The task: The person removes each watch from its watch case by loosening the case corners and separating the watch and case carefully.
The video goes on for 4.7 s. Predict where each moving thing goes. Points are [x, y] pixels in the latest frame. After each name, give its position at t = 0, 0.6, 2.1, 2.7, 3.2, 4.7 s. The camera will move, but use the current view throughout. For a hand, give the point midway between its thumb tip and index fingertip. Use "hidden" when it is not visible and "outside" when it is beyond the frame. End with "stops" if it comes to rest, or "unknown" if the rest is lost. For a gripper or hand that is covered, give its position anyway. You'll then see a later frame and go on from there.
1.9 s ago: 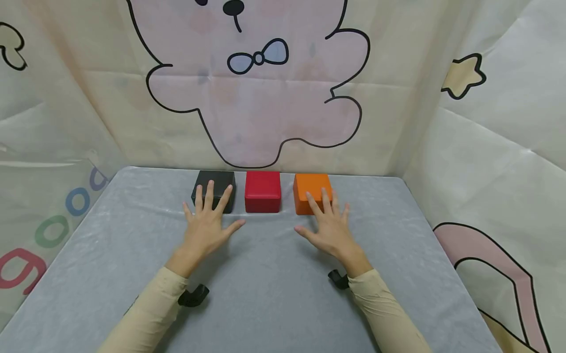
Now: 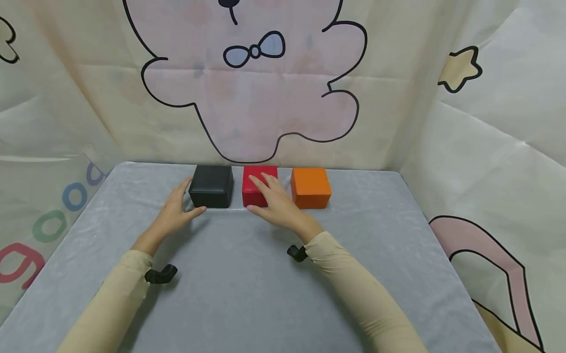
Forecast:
left hand: [200, 192] [199, 193] [204, 190] [202, 186] [200, 177] [206, 176]
right hand: [252, 193] [235, 190] [219, 187] [220, 191] [217, 189] [227, 192]

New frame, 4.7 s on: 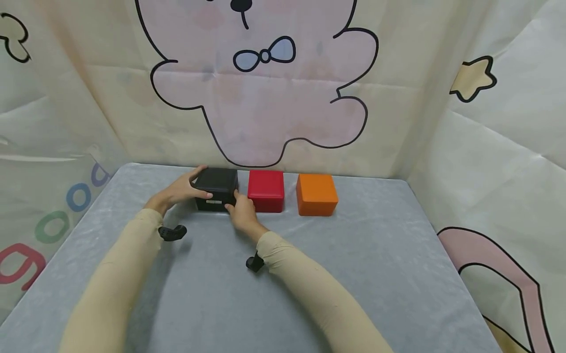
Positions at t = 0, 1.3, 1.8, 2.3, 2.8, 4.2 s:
left hand: [212, 179] [211, 171] [211, 167] [208, 156] [206, 157] [212, 186]

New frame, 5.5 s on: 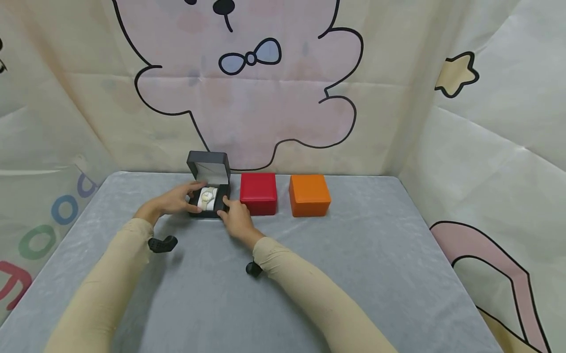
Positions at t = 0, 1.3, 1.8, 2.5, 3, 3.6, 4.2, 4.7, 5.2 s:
cream wristwatch: [207, 197] [207, 198] [205, 199] [206, 199] [205, 200] [204, 196] [201, 198] [203, 208] [212, 217]
white watch cushion: [207, 199] [207, 198] [206, 197] [207, 197] [207, 197] [205, 193] [202, 197] [206, 207] [214, 217]
left hand: [208, 197] [209, 198] [207, 197] [209, 195] [208, 196] [205, 193] [201, 196] [206, 206] [214, 217]
right hand: [223, 204] [223, 204] [222, 204] [223, 204] [222, 204] [223, 204] [222, 203] [229, 213] [238, 213]

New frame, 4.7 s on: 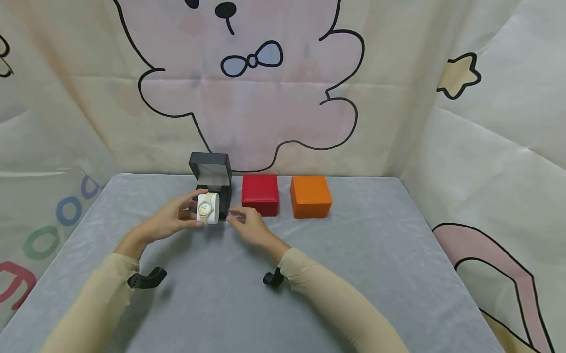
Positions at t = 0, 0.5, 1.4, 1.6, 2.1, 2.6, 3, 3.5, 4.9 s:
cream wristwatch: [205, 209] [213, 218] [230, 227] [231, 229] [233, 234] [236, 233] [236, 233] [237, 234] [245, 234]
white watch cushion: [208, 208] [216, 218] [231, 229] [232, 231] [234, 236] stops
left hand: [208, 207] [216, 218] [231, 226] [233, 229] [236, 234] stops
right hand: [230, 214] [239, 214] [227, 231] [227, 233] [229, 236] [231, 235] [230, 235] [232, 238] [238, 238]

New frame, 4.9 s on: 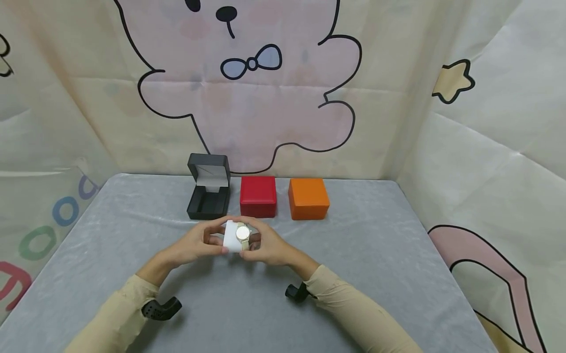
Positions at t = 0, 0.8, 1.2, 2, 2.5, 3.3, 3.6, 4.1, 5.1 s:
cream wristwatch: [243, 234] [246, 226] [247, 224] [250, 230] [259, 224] [255, 228] [252, 233] [249, 237] [244, 239]
white watch cushion: [233, 236] [230, 235] [230, 234] [230, 233] [226, 231] [214, 218] [210, 214] [206, 210] [203, 199]
left hand: [236, 234] [231, 233] [231, 232] [229, 231] [225, 230] [213, 217] [209, 212] [204, 208] [200, 196]
right hand: [237, 238] [242, 229] [243, 226] [252, 219] [264, 219] [257, 224] [254, 228] [250, 233] [246, 236]

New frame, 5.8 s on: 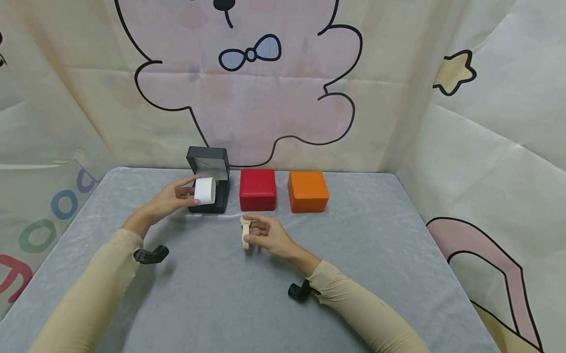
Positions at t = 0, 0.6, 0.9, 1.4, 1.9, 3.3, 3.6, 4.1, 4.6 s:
cream wristwatch: [245, 232] [244, 231] [241, 231] [236, 233] [234, 233] [230, 234] stops
right hand: [246, 229] [245, 228] [242, 228] [237, 230] [235, 230] [229, 231] stops

